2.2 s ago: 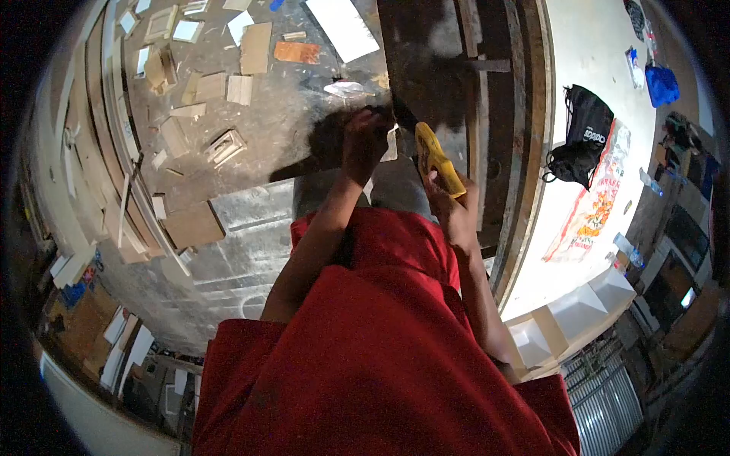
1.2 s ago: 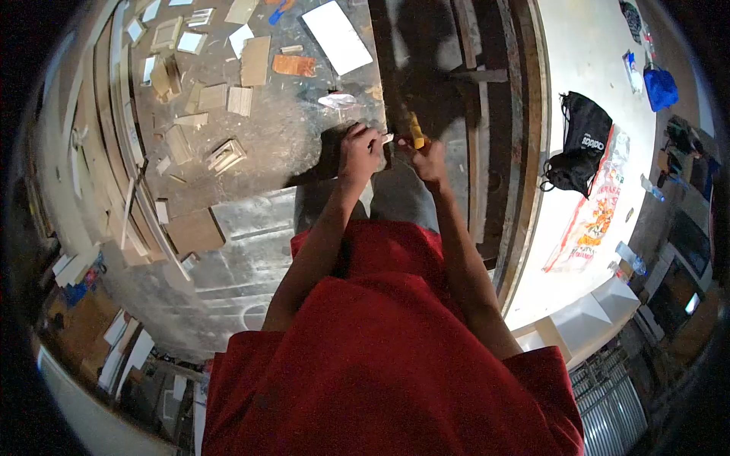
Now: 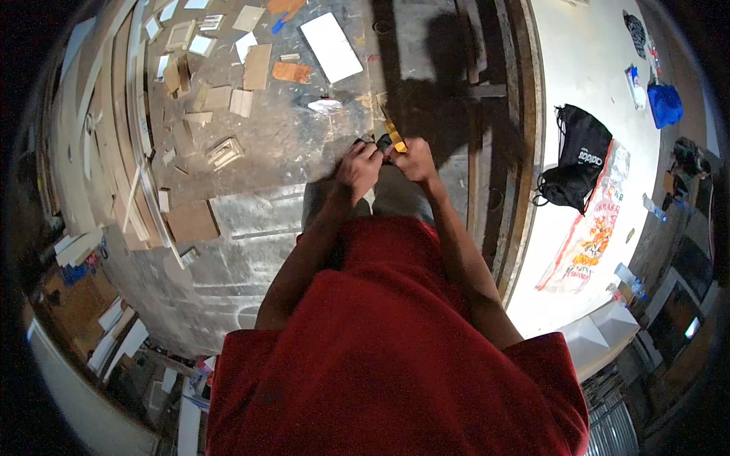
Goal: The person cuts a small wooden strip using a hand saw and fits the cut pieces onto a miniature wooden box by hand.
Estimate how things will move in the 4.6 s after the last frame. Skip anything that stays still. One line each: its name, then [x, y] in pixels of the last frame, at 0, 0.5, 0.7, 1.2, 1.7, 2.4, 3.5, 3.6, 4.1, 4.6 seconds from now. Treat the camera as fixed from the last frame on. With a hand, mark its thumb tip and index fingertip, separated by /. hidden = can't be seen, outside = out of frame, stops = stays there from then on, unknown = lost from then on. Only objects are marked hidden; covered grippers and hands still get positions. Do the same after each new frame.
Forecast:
hand saw with yellow handle: [388, 121] [391, 142] [403, 144] [412, 142] [429, 142] [430, 127] [417, 129] [415, 129] [416, 126] [402, 141]
small cut wooden piece: [381, 152] [402, 171] [407, 169] [411, 166] [397, 168] [412, 177] [413, 174] [413, 172] [409, 171] [413, 176]
left hand: [375, 156]/[375, 156] [399, 173]/[397, 180] [409, 171]/[401, 163] [411, 172]/[408, 168] [395, 164]/[398, 166] [406, 178]/[410, 179] [412, 173]/[416, 173] [413, 170]/[416, 171] [410, 165]/[413, 167] [410, 176]/[413, 176]
right hand: [389, 152]/[393, 149] [405, 168]/[403, 170] [416, 169]/[414, 173] [421, 168]/[420, 172] [420, 178]/[420, 175] [413, 185]/[422, 171] [417, 183]/[418, 173] [419, 185]/[420, 176] [424, 191]/[423, 181] [415, 187]/[414, 181]

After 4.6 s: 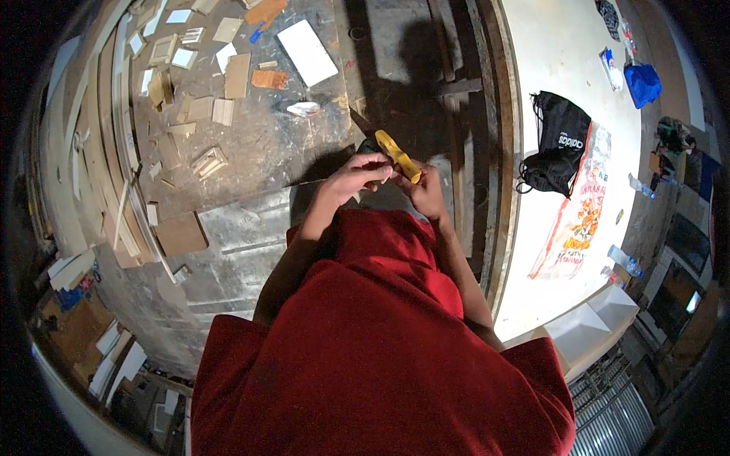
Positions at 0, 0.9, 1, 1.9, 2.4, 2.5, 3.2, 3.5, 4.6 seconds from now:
hand saw with yellow handle: [379, 136] [405, 125] [401, 125] [446, 139] [77, 176] [70, 186] [102, 169] [115, 162] [114, 160]
small cut wooden piece: [392, 169] [395, 168] [394, 170] [279, 187] hidden hidden hidden [96, 278] [87, 239]
left hand: [389, 168]/[392, 169] [395, 170]/[395, 176] [393, 178]/[390, 187] [275, 191]/[284, 195] [150, 243]/[152, 248] [137, 253]/[137, 257] [107, 270]/[110, 273] [95, 276]/[96, 274] [95, 248]/[86, 238]
right hand: [395, 179]/[393, 173] [404, 179]/[405, 170] [402, 179]/[403, 171] [420, 197]/[426, 207] [101, 224]/[124, 207] [86, 196]/[102, 186] [98, 134]/[105, 136] [109, 130]/[122, 112] [90, 233]/[79, 223]

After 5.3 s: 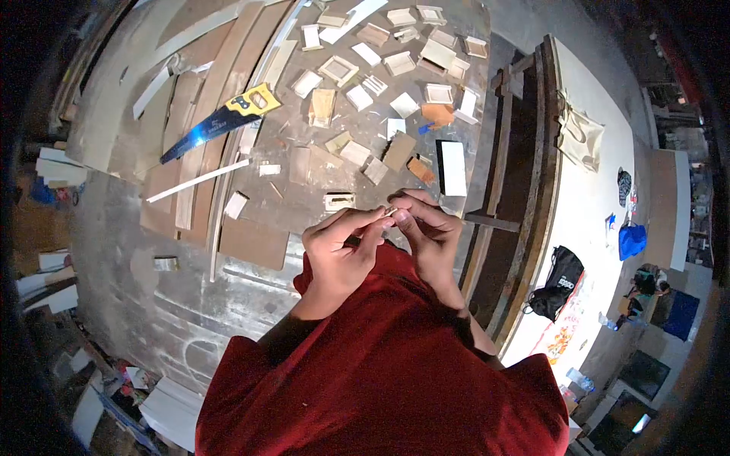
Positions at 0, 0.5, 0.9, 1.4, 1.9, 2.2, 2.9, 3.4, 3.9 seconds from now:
small cut wooden piece: [390, 212] [366, 196] [370, 208] [388, 231] [347, 242] [319, 243] [297, 234] [315, 201] [321, 203]
left hand: [380, 221]/[382, 205] [354, 198]/[356, 188] [357, 211]/[358, 200] [375, 236]/[380, 227] [341, 249]/[343, 243] [315, 252]/[316, 249] [294, 237]/[296, 228] [313, 204]/[315, 197] [319, 201]/[320, 197]
right hand: [395, 216]/[391, 204] [371, 199]/[370, 193] [377, 211]/[376, 200] [394, 236]/[393, 221] [357, 255]/[352, 243] [331, 255]/[326, 242] [312, 247]/[302, 232] [342, 251]/[332, 236] [361, 250]/[356, 240]

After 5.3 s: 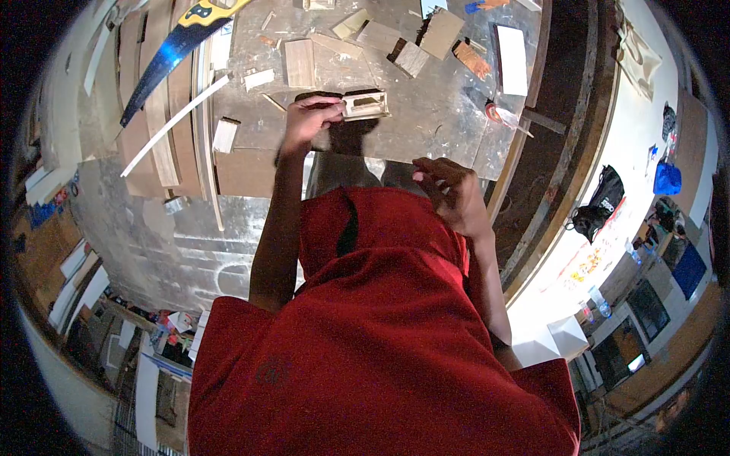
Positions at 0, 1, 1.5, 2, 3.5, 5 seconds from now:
small cut wooden piece: [343, 108] [343, 107] [344, 108] [323, 109] hidden hidden
long thin pale wooden strip: [171, 123] [171, 123] [171, 123] [171, 123] [322, 128] [290, 159]
left hand: [340, 105]/[339, 102] [343, 106]/[340, 105] [343, 108]/[340, 107] [318, 110]/[315, 109] [322, 128]/[324, 118] [287, 157]/[296, 165]
right hand: [421, 179]/[418, 164] [420, 177]/[419, 163] [419, 178]/[417, 164] [420, 175]/[416, 161] [439, 177]/[435, 162] [429, 165]/[423, 152]

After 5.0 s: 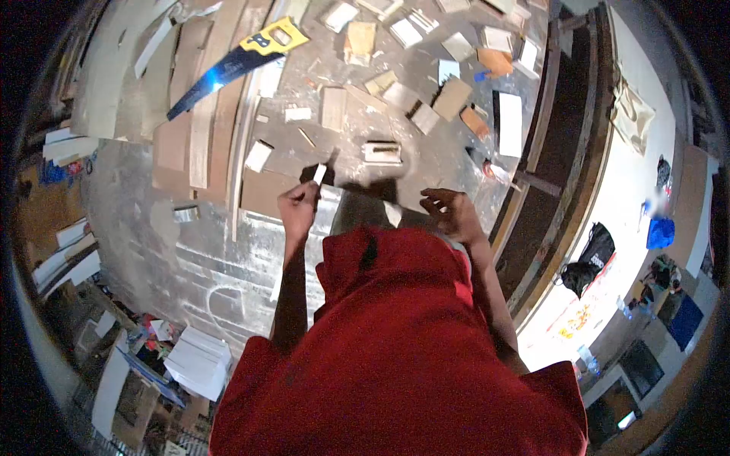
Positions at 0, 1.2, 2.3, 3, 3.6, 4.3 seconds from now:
hand saw with yellow handle: [236, 65] [209, 38] [578, 260] [546, 248] [539, 236] [518, 242]
long thin pale wooden strip: [313, 188] [248, 230] [476, 222] [478, 221] [483, 217] [470, 213]
left hand: [313, 183]/[319, 191] [290, 203]/[294, 202] [506, 225]/[504, 222] [502, 220]/[506, 218] [507, 223]/[509, 222] [507, 221]/[504, 219]
right hand: [428, 206]/[425, 195] [286, 7]/[286, 2] [576, 285]/[575, 281] [555, 267]/[549, 263] [538, 279]/[544, 271] [517, 290]/[523, 275]

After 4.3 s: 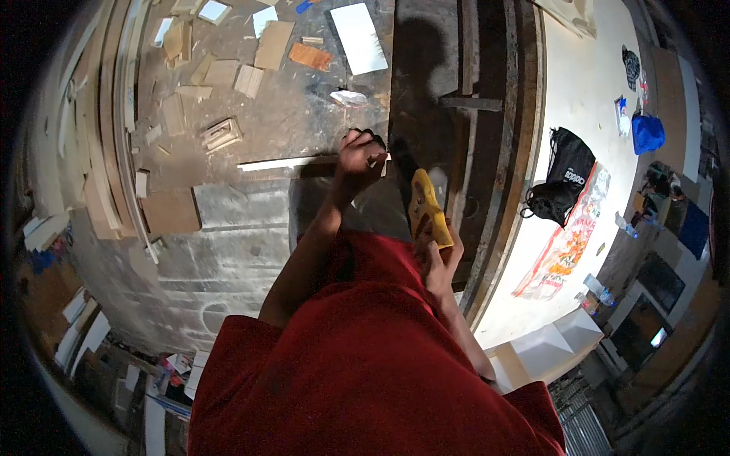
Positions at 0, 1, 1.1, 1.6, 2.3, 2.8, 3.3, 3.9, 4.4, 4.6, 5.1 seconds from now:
hand saw with yellow handle: [416, 177] [405, 179] [407, 179] [406, 172] [414, 172] [414, 168] [413, 164] [412, 153] [415, 146] [417, 146] [413, 157]
long thin pale wooden strip: [314, 161] [308, 159] [310, 158] [324, 155] [334, 154] [337, 153] [333, 154] stops
left hand: [386, 153]/[381, 153] [373, 138]/[371, 120] [374, 133]/[372, 118] [384, 124]/[380, 115] [390, 126]/[384, 115] [390, 125]/[384, 112] [388, 127]/[384, 115] [388, 124]/[383, 112] [387, 132]/[384, 113] [386, 127]/[385, 111] [384, 127]/[383, 112]
right hand: [424, 243]/[431, 220] [417, 248]/[435, 225] [417, 249]/[436, 223] [410, 245]/[413, 231] [417, 248]/[423, 233] [414, 238]/[420, 231] [412, 235]/[419, 225] [411, 214]/[414, 210] [422, 198]/[425, 197] [422, 199]/[423, 198] [420, 212]/[420, 214]

